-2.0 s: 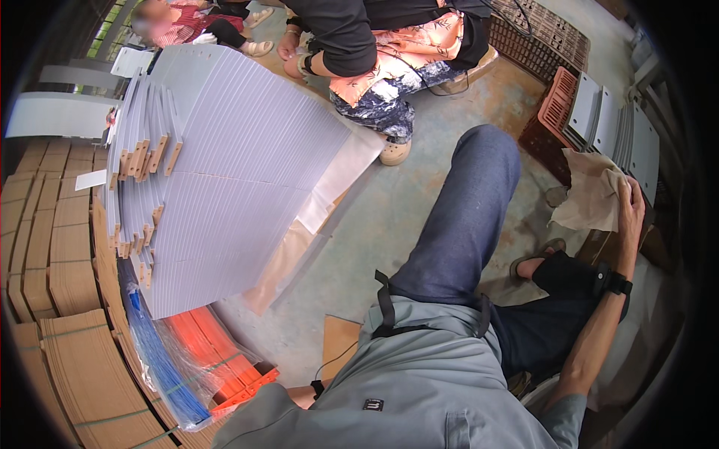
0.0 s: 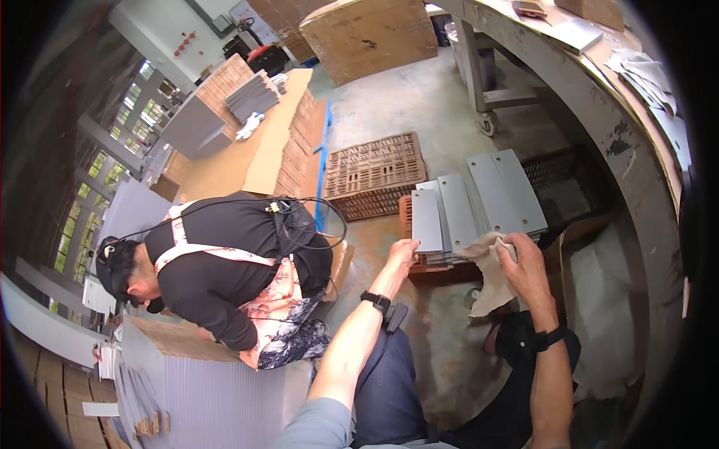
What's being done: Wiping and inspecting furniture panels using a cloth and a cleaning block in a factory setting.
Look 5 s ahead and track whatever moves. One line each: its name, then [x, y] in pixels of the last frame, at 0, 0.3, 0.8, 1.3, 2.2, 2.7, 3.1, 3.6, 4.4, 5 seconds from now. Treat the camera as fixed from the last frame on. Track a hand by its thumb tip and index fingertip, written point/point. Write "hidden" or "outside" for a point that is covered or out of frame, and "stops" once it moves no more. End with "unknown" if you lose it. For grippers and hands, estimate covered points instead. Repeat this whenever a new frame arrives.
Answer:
beige wiping cloth: [490, 273] [485, 292] [477, 294] [466, 297] [463, 271] [424, 336] [488, 290] [468, 304] [415, 349] [470, 275]
gray two-hole furniture panel: [426, 220] [455, 233] [413, 322] [393, 327] [434, 335] [371, 305] [386, 302] [389, 301] [405, 325] [423, 342]
left hand: [417, 239]/[418, 241] [438, 279]/[438, 271] [409, 291]/[433, 284] [372, 304]/[414, 294] [406, 298]/[441, 289] [347, 287]/[386, 273] [352, 282]/[379, 270] [355, 281]/[379, 274] [405, 336]/[409, 320] [392, 311]/[437, 315]
right hand: [502, 250]/[506, 243] [477, 255]/[480, 250] [430, 321]/[423, 309] [460, 304]/[463, 295] [423, 319]/[425, 290] [439, 352]/[436, 344] [531, 265]/[513, 260] [497, 278]/[485, 273] [387, 319]/[399, 287] [473, 232]/[488, 217]

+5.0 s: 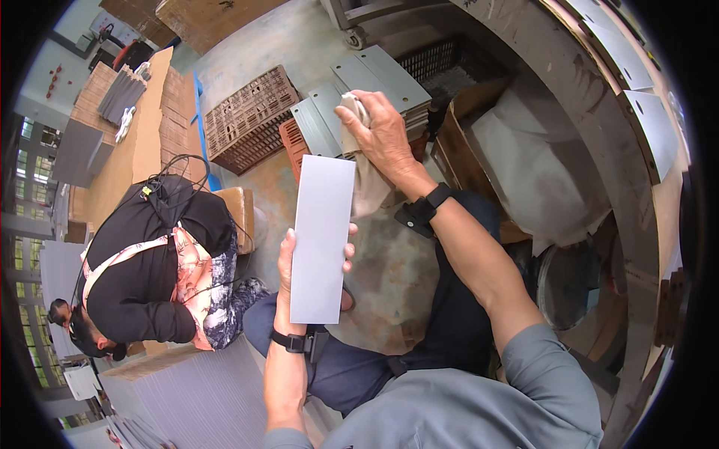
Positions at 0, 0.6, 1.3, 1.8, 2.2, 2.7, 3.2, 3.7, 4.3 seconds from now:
beige wiping cloth: [363, 168] [350, 269] [383, 72] [373, 73] stops
gray two-hole furniture panel: [322, 239] [295, 230] [312, 222] [296, 216] [341, 221] [357, 246] [313, 252] [299, 255] [299, 256]
small blue cleaning block: hidden hidden hidden hidden [588, 302] [592, 270] [429, 302] [394, 306] [391, 300]
left hand: [286, 226]/[338, 214] [264, 220]/[305, 200] [269, 213]/[316, 193] [274, 198]/[292, 198] [316, 205]/[329, 199] [332, 229]/[354, 210] [264, 243]/[305, 207] [246, 251]/[284, 212] [246, 253]/[285, 212]
right hand: [338, 116]/[351, 98] [330, 342]/[324, 328] [389, 48]/[403, 38] [484, 259]/[482, 255] [560, 304]/[572, 299] [581, 280]/[588, 273] [434, 301]/[439, 284] [397, 308]/[402, 297] [392, 303]/[402, 292]

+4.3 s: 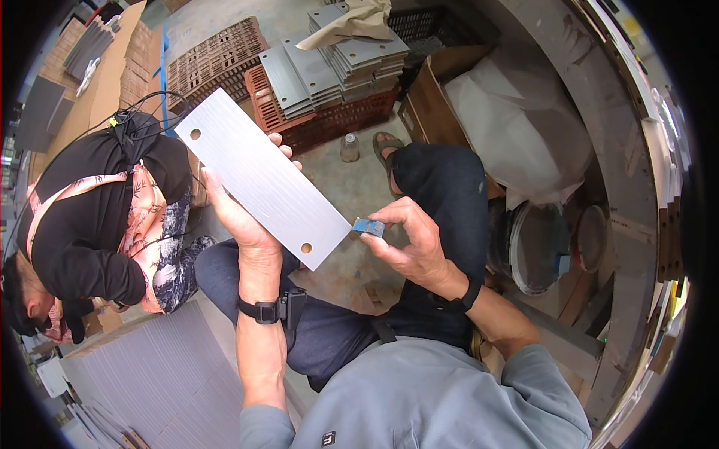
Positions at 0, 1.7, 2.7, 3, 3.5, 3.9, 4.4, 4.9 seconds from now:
gray two-hole furniture panel: [263, 178] [264, 176] [268, 178] [269, 179] [271, 179] [266, 181] [264, 183] [239, 188]
small blue cleaning block: [368, 227] [370, 222] [358, 210] [357, 210] [346, 223] [353, 269] [348, 239] [343, 208]
left hand: [204, 172]/[251, 130] [206, 170]/[251, 128] [211, 165]/[256, 128] [213, 164]/[259, 129] [216, 162]/[262, 128] [209, 166]/[254, 132] [205, 171]/[251, 131] [185, 205]/[215, 149]
right hand: [367, 236]/[379, 220] [368, 231]/[377, 216] [377, 210]/[360, 211] [374, 212]/[357, 211] [361, 219]/[351, 216] [366, 260]/[358, 253] [367, 237]/[358, 230] [357, 221]/[347, 214]

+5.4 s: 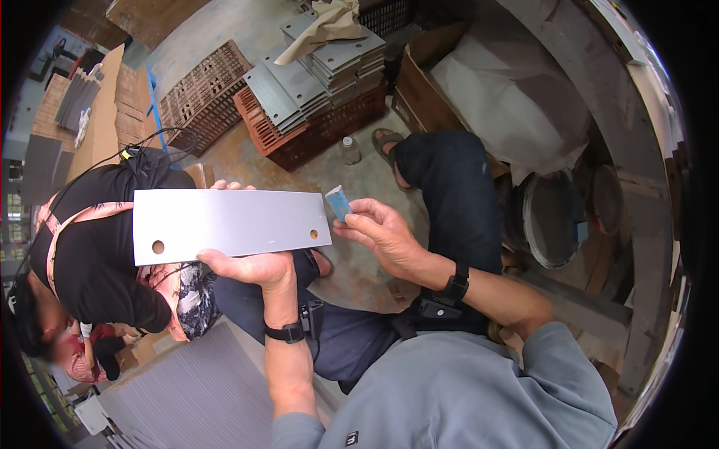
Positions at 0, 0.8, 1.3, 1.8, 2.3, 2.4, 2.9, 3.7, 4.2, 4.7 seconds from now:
small blue cleaning block: [338, 203] [335, 202] [328, 206] [341, 193] [332, 202] [330, 206] [321, 208] [311, 210] [323, 179] [348, 163]
left hand: [195, 253]/[215, 187] [204, 265]/[215, 192] [209, 269]/[214, 193] [193, 266]/[207, 195] [194, 262]/[210, 192] [194, 260]/[211, 191] [195, 259]/[212, 191] [191, 255]/[212, 191] [190, 260]/[207, 194] [188, 241]/[213, 185]
right hand: [350, 217]/[345, 209] [336, 214]/[335, 204] [327, 220]/[328, 206] [341, 209]/[346, 196] [333, 221]/[337, 200] [334, 224]/[337, 204] [336, 222]/[331, 204] [323, 228]/[324, 210] [329, 199]/[334, 184] [349, 181]/[354, 170]

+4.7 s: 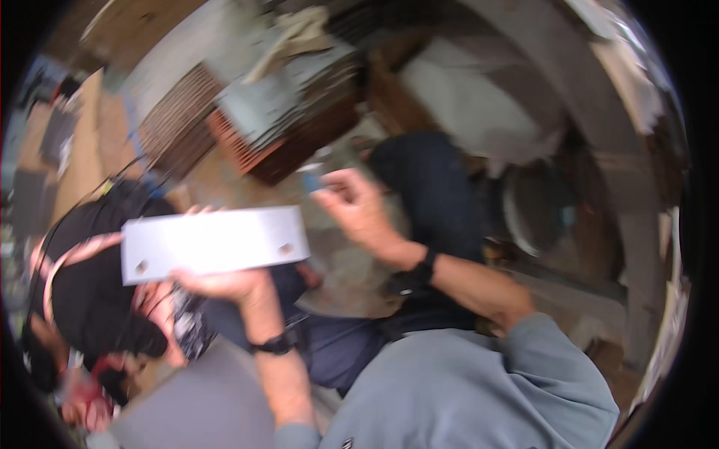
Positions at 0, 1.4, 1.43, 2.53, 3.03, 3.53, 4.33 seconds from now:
beige wiping cloth: [292, 39] [292, 39] [292, 39] [241, 206] [341, 237] [293, 222] [310, 217]
gray two-hole furniture panel: [217, 242] [231, 217] [230, 215] [238, 214] [214, 225] [210, 220] [200, 232]
left hand: [170, 272]/[187, 216] [184, 233]/[209, 187] [185, 231]/[211, 186] [189, 220]/[214, 179] [165, 238]/[192, 186] [166, 240]/[187, 185] [152, 259]/[164, 202]
right hand: [316, 197]/[320, 185] [410, 112]/[409, 87] [382, 98]/[380, 71] [255, 200]/[233, 191] [350, 247]/[339, 239] [299, 192]/[296, 184] [316, 192]/[309, 187]

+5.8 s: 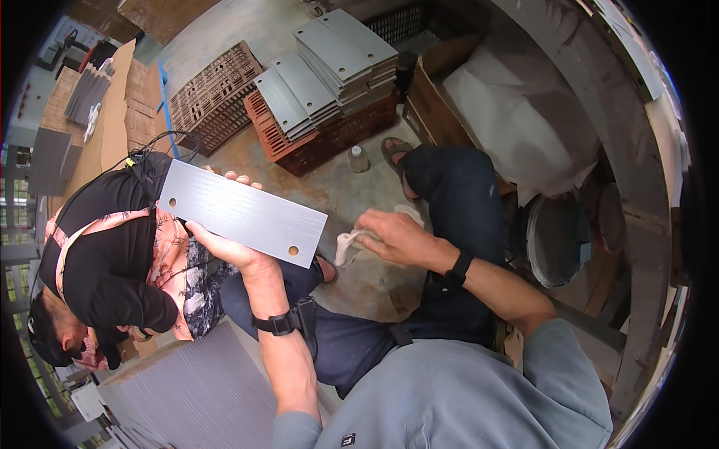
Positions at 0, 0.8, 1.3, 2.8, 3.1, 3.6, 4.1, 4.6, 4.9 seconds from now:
beige wiping cloth: [362, 238] [324, 195] [328, 198] [365, 222] [376, 218] [370, 215] [380, 213] [392, 166] [392, 155]
gray two-hole furniture panel: [244, 213] [252, 210] [258, 207] outside outside hidden hidden hidden hidden
left hand: [187, 218]/[210, 174] [202, 215]/[233, 169] [204, 215]/[241, 169] outside outside outside [265, 192]/[260, 183] [310, 112]/[305, 122] [320, 113]/[307, 119]
right hand: [362, 242]/[362, 232] [317, 221]/[313, 214] [332, 202]/[329, 189] [352, 216]/[353, 206] [358, 212]/[361, 203] [363, 190]/[345, 188] [364, 176]/[362, 176] [371, 146]/[379, 147] [373, 133]/[381, 134]

